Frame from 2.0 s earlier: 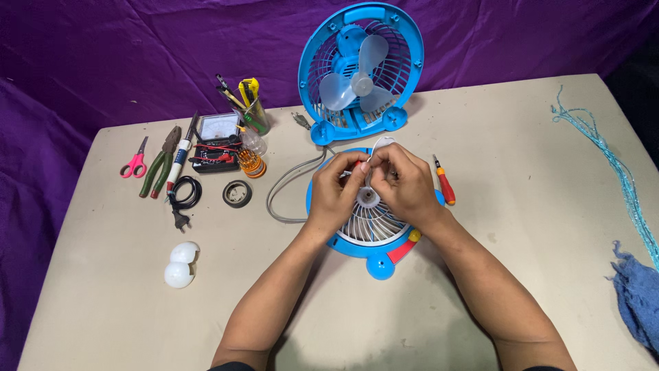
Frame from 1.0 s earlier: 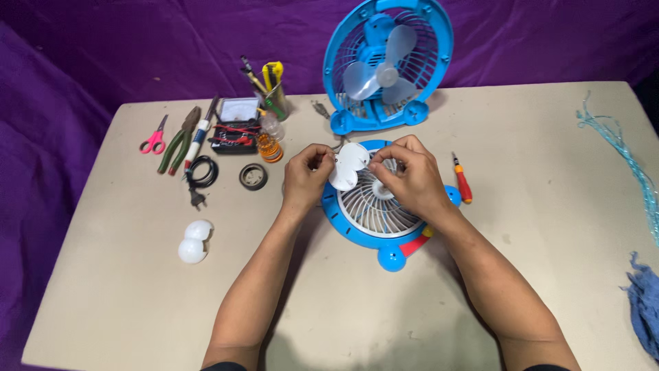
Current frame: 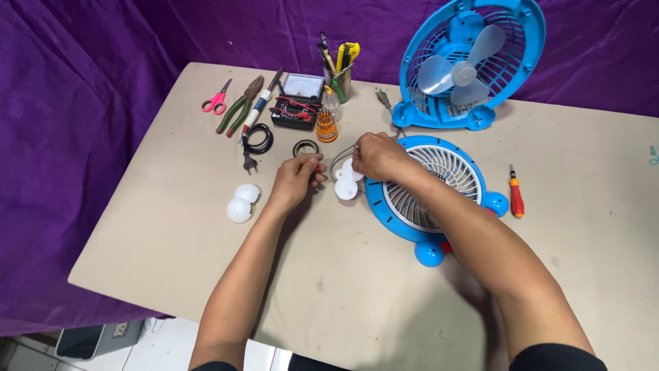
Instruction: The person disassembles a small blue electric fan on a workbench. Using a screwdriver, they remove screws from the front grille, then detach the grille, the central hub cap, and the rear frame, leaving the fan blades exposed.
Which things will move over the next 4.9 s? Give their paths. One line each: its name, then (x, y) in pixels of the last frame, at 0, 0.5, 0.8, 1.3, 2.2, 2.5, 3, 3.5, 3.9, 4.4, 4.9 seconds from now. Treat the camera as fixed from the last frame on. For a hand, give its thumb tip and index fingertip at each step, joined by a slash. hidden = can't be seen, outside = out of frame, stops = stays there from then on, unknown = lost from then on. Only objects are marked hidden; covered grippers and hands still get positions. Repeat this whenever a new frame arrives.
blue fan front frame with white grille: (429, 190) (429, 190) (429, 190) (429, 190) (429, 190) (429, 190) (425, 187) (427, 185) (433, 173) (455, 157) (465, 149)
white two-lobed flat plastic plate: (347, 179) (300, 186) (288, 193) stops
small red round cap: hidden (283, 173) (273, 178) (266, 179) stops
stars-and-stripes screwdriver: hidden hidden hidden hidden (405, 169) (523, 180) (558, 207) (552, 191) (544, 205) (568, 208) (585, 206)
small cream plastic hub piece: (432, 186) (432, 186) (432, 186) (432, 186) (432, 186) (432, 186) hidden hidden hidden (453, 165) (445, 158)
left hand: (314, 159)/(323, 159) (271, 168)/(282, 165) (258, 174)/(262, 169) (238, 153)/(245, 148) (334, 150)/(340, 145) (402, 156)/(405, 153) (447, 184)/(443, 173) (450, 179)/(447, 172) (461, 174)/(459, 168) (454, 168)/(460, 162) (463, 160)/(464, 152)
right hand: (357, 163)/(361, 161) (307, 171)/(310, 171) (294, 173)/(296, 172) (301, 149)/(305, 149) (358, 110)/(358, 118) (520, 108)/(505, 124) (566, 150)/(548, 164) (541, 162)/(529, 171) (515, 183)/(512, 183) (542, 193)/(534, 183) (545, 203)/(532, 191)

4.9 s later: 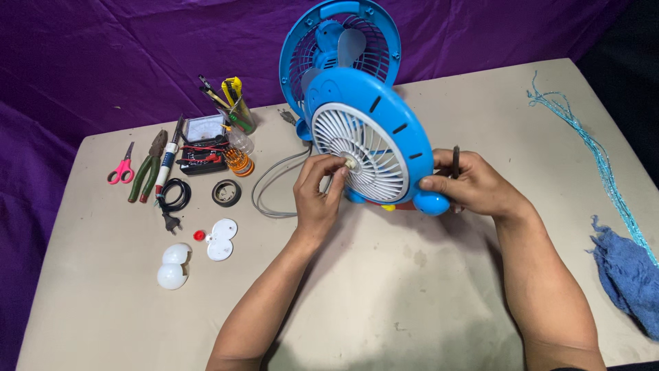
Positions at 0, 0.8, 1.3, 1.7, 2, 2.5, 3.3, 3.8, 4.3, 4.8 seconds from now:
blue fan front frame with white grille: (364, 147) (338, 170) (341, 177) (350, 173) (363, 150) (364, 157) (320, 130) (320, 134) (323, 137) (326, 139)
stars-and-stripes screwdriver: (455, 175) (359, 241) (370, 222) (369, 237) (436, 190) (442, 175) (410, 177) (413, 161) (414, 152) (408, 154)
small cream plastic hub piece: (349, 163) hidden hidden hidden (343, 164) (363, 164) (333, 137) (334, 142) (340, 143) (344, 147)
left hand: (344, 169)/(343, 161) (325, 172)/(330, 161) (335, 180)/(333, 161) (328, 170)/(333, 172) (317, 160)/(319, 155) (306, 169)/(314, 147) (283, 154)/(282, 139) (288, 163)/(284, 138) (294, 160)/(293, 139) (301, 164)/(298, 140)
right hand: (423, 184)/(414, 175) (346, 251)/(343, 237) (346, 235)/(352, 206) (343, 258)/(351, 205) (409, 185)/(400, 182) (435, 153)/(412, 157) (402, 174)/(401, 157) (410, 184)/(404, 139) (426, 162)/(421, 147) (421, 162)/(420, 149)

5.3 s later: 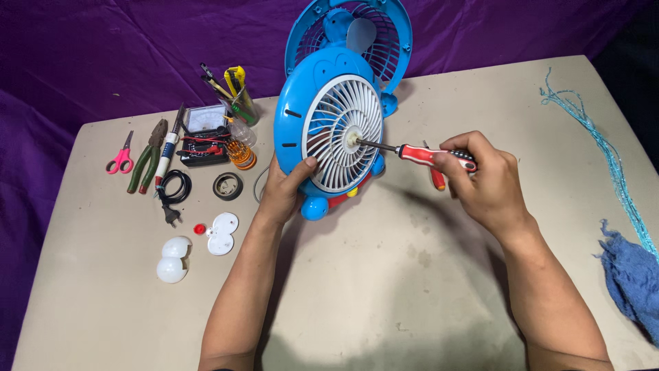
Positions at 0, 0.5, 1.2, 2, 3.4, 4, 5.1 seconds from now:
stars-and-stripes screwdriver: (418, 155) (422, 145) (417, 142) stops
left hand: (313, 159)/(312, 133) (319, 161)/(317, 136) (317, 159)/(273, 110) (313, 156)/(277, 114) stops
right hand: (437, 153)/(444, 152) (437, 147)/(449, 138) (430, 146)/(441, 137) (439, 147)/(444, 139) (450, 147)/(455, 137) (445, 148)/(448, 137) (459, 130)/(456, 132)

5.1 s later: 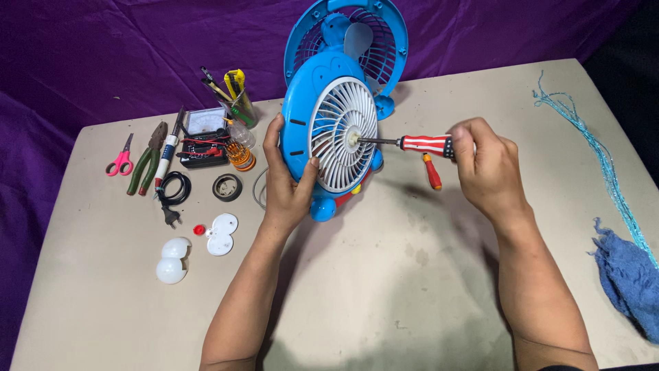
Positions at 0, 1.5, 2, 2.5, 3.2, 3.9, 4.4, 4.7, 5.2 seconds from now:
blue fan front frame with white grille: (334, 134) (332, 133) (332, 132) (335, 132) (333, 132) (349, 156) (355, 175) stops
stars-and-stripes screwdriver: (417, 143) (412, 143) (414, 142) (412, 159) (414, 154) (426, 150) (423, 153) (417, 159) (401, 167)
small cream plastic hub piece: (354, 138) (350, 138) (351, 137) (355, 139) (354, 139) (372, 132) (368, 136) (361, 143) (339, 150)
left hand: (314, 159)/(278, 118) (310, 156)/(272, 116) (309, 154)/(273, 115) (312, 156)/(276, 116) (310, 155)/(273, 116) (304, 155)/(281, 124) (312, 168)/(297, 146) (313, 156)/(302, 143) (338, 161)/(333, 151)
right hand: (454, 133)/(452, 136) (448, 137)/(447, 134) (450, 136)/(447, 120) (433, 148)/(441, 120) (411, 170)/(427, 159) (424, 160)/(423, 155) (423, 162)/(420, 160) (418, 166)/(413, 164) (399, 176)/(396, 174)

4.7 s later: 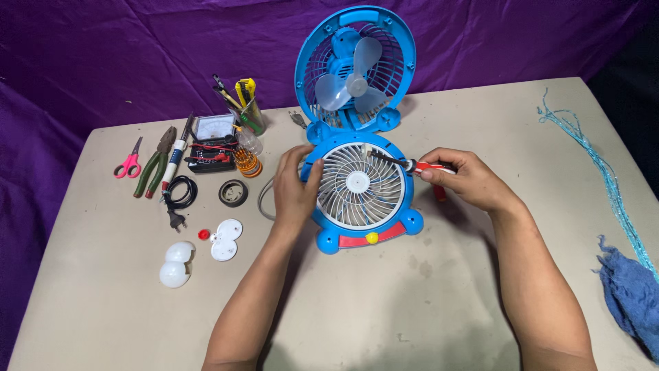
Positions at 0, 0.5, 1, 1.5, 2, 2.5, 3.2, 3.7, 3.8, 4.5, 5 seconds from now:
stars-and-stripes screwdriver: (421, 167) (405, 175) (400, 159) (381, 157) (367, 158) (364, 158) (342, 158) (266, 185) (260, 189) (241, 197) (224, 176)
small cream plastic hub piece: (366, 150) (345, 157) (328, 151) (345, 160) (332, 156) (319, 154) (302, 166) (221, 210) (205, 220) (202, 232) (203, 229)
left hand: (318, 163)/(308, 150) (343, 168)/(339, 158) (319, 155)/(324, 151) (339, 170)/(339, 159) (324, 166)/(325, 155) (306, 158)/(315, 150) (289, 168)/(297, 164) (207, 210)/(213, 209) (189, 223)/(192, 221) (180, 229)/(181, 226) (199, 208)/(200, 206)
right hand: (421, 174)/(417, 172) (403, 183)/(400, 181) (402, 174)/(395, 176) (372, 163)/(346, 157) (355, 173)/(336, 163) (347, 169)/(342, 164) (323, 168)/(320, 171) (252, 206)/(249, 203) (245, 209)/(243, 205) (232, 217)/(234, 216) (220, 192)/(228, 191)

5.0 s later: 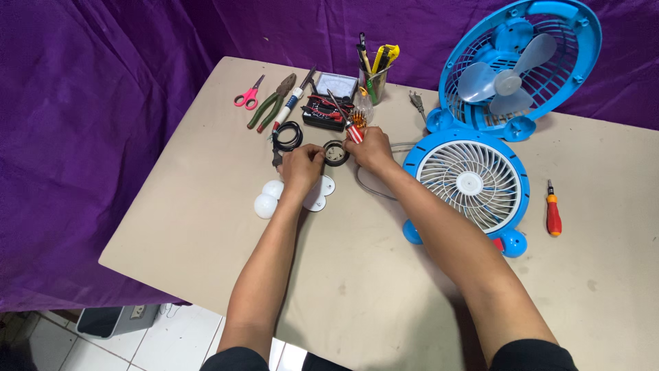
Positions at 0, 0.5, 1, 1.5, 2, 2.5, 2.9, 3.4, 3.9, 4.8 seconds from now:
blue fan front frame with white grille: (467, 187) (467, 187) (467, 187) (468, 191) (474, 190) (475, 190) (477, 198) (483, 203) (490, 204) (490, 204)
stars-and-stripes screwdriver: (353, 132) (377, 137) (544, 161) (584, 177) (545, 186) (546, 185) (564, 187) (580, 183) (568, 181) (594, 182)
left hand: (322, 152)/(322, 151) (333, 152)/(334, 148) (427, 161)/(426, 154) (448, 159)/(438, 141) (459, 169)/(455, 147) (471, 188)/(465, 158) (467, 180)/(449, 153) (467, 187)/(454, 165) (469, 198)/(471, 174) (472, 198)/(475, 189)
right hand: (344, 145)/(350, 147) (362, 148)/(367, 153) (533, 186)/(539, 163) (563, 187)/(563, 186) (539, 200)/(550, 184) (540, 197)/(550, 186) (553, 197)/(560, 192) (558, 193)/(556, 190) (545, 188)/(539, 187) (581, 175)/(575, 175)

